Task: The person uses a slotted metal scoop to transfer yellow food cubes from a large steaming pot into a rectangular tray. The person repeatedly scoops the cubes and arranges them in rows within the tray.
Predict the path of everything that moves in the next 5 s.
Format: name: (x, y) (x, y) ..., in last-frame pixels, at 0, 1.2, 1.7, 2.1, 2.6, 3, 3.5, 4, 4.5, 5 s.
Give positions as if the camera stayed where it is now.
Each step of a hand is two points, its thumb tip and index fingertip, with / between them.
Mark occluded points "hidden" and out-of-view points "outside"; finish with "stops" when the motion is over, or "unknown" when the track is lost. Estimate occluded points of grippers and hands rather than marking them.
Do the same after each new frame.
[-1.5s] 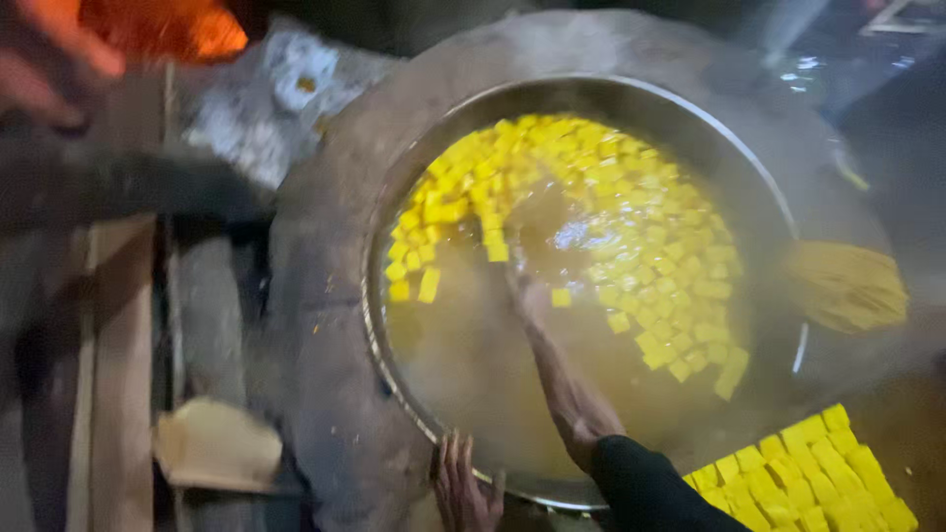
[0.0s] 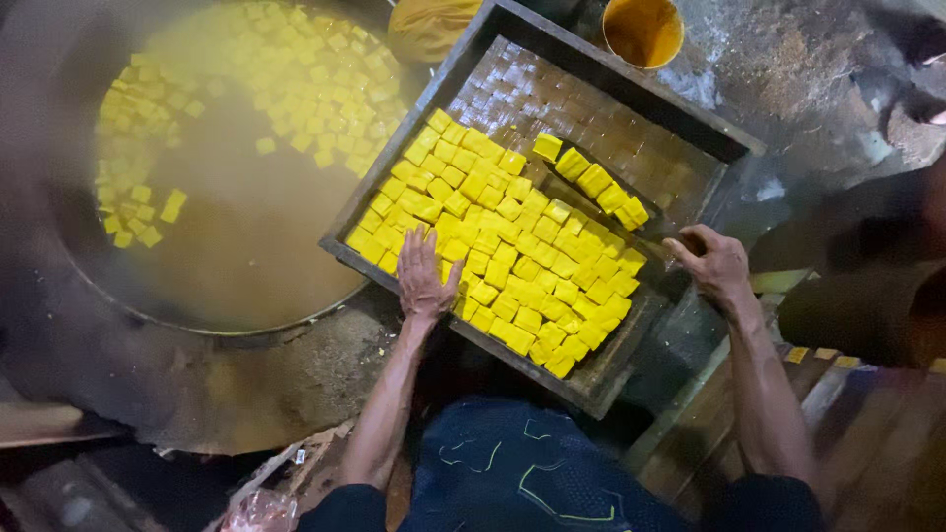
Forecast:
slotted metal scoop: (597, 188) (672, 199) (220, 133) (231, 205) (214, 152) (205, 149) (228, 122) (121, 77) (478, 134) (727, 273)
pair of yellow food cubes: hidden hidden hidden hidden hidden hidden hidden (64, 38) (446, 91) (667, 244)
left hand: (459, 262)/(430, 231) (449, 226)/(437, 205) (281, 285)/(243, 279) (268, 307)/(237, 305) (285, 319)/(255, 317) (288, 319)/(261, 316) (280, 315)/(234, 311) (306, 324)/(268, 318) (252, 298)/(246, 299) (436, 249)/(430, 229)
right hand: (666, 242)/(681, 235) (686, 271)/(682, 276) (316, 192)/(321, 211) (272, 222)/(289, 236) (236, 167)/(259, 172) (233, 164)/(254, 177) (252, 145)/(272, 150) (172, 104)/(196, 120) (540, 209)/(545, 206) (771, 337)/(799, 341)

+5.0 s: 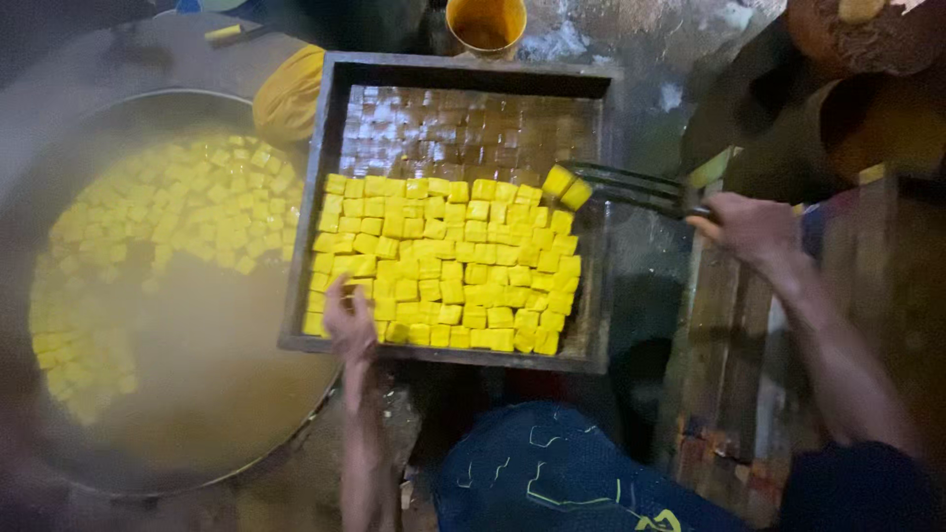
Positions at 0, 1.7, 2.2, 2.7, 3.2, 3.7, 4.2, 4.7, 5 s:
slotted metal scoop: (627, 188) hidden (200, 359) (123, 308) (32, 248) (308, 141) (413, 118) (428, 128) (411, 140)
row of yellow food cubes: hidden hidden hidden hidden (6, 232) (287, 136) (379, 137) (385, 150) (389, 160)
left hand: (364, 292)/(351, 277) (429, 339)/(421, 325) (237, 436)/(211, 447) (239, 427)/(221, 435) (249, 420)/(232, 427) (325, 330)/(296, 319) (386, 286)/(351, 276) stops

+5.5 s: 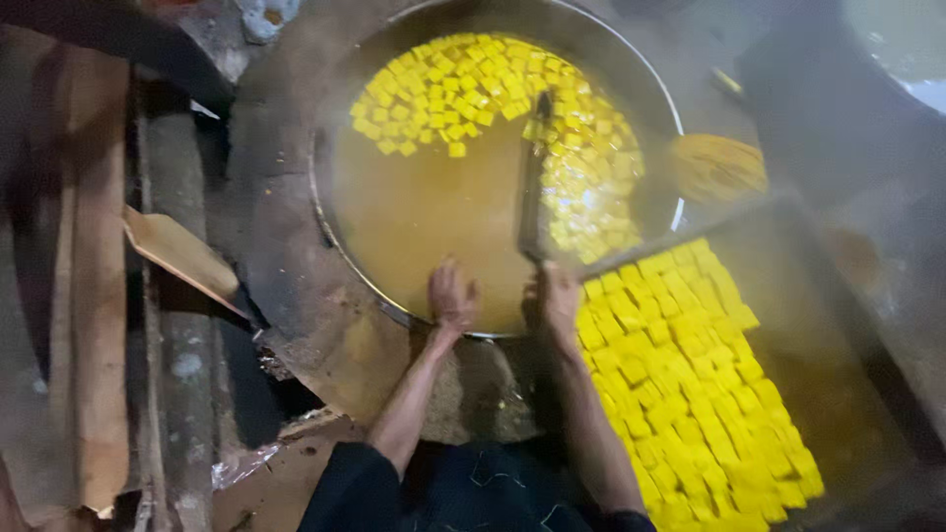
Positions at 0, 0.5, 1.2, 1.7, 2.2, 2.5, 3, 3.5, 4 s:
slotted metal scoop: (535, 174) (483, 173) (520, 150) (499, 79) (641, 134) (813, 343) (825, 385) (855, 426) (866, 430)
row of yellow food cubes: hidden hidden (532, 168) (506, 77) (635, 131) (800, 327) (784, 366) stops
left hand: (480, 283)/(462, 265) (447, 293)/(426, 278) (450, 294)/(430, 279) (448, 296)/(428, 281) (456, 264)/(441, 252) (602, 332)/(601, 305) (625, 349)/(622, 318) (625, 349)/(622, 320) (491, 322)/(482, 304)
right hand: (550, 264)/(544, 280) (484, 196)/(495, 210) (533, 185)/(540, 200) (515, 119)/(520, 137) (659, 224)/(657, 231) (828, 424)/(834, 431) (835, 466)/(858, 476) (859, 517)/(882, 525) (858, 519)/outside

